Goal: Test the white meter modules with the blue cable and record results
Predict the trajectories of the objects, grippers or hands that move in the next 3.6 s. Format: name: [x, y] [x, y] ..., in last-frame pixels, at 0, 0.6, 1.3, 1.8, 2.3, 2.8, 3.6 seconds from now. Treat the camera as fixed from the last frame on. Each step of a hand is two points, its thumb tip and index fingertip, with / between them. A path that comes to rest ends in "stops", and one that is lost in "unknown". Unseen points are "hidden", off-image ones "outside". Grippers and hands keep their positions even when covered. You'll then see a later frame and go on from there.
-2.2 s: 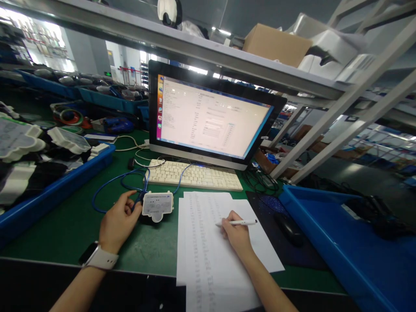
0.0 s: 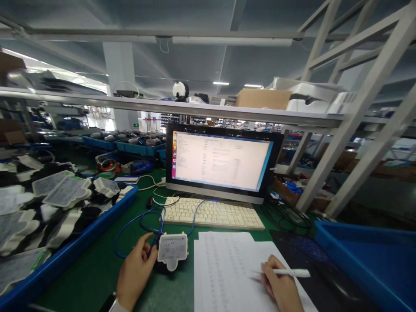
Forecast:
white pen: [283, 272] [277, 271] [274, 275] [271, 275] [271, 275] [272, 274] [300, 311]
left hand: [157, 246]/[153, 237] [157, 245]/[154, 236] [158, 246]/[153, 235] [159, 245]/[152, 233] [159, 246]/[152, 233] [159, 245]/[152, 232] [158, 245]/[152, 228]
right hand: [260, 262]/[269, 276] [256, 262]/[264, 276] [255, 269]/[263, 280] [254, 272]/[262, 282] [256, 271]/[263, 281] [257, 271]/[265, 282] [273, 282]/[264, 274]

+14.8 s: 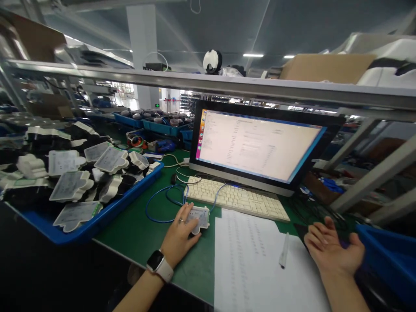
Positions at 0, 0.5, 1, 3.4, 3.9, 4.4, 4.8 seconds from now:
right hand: [347, 234]/[328, 221] [348, 231]/[324, 220] [350, 238]/[322, 222] [327, 228]/[322, 247] [320, 230]/[321, 247] stops

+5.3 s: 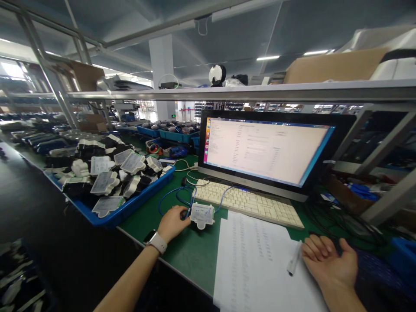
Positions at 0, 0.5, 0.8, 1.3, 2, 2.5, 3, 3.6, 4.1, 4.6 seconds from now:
blue cable with probe: [185, 213] [183, 199] [193, 194] [197, 198] [194, 206] stops
left hand: [190, 217]/[188, 212] [186, 205]/[185, 199] [194, 204]/[194, 195] [198, 206]/[198, 198] [195, 212]/[194, 204] stops
right hand: [333, 238]/[334, 253] [332, 237]/[333, 252] [332, 237]/[333, 252] [334, 238]/[334, 253] [376, 296]/[375, 282] [389, 303]/[388, 286] [389, 304]/[388, 286] [390, 304]/[389, 288] stops

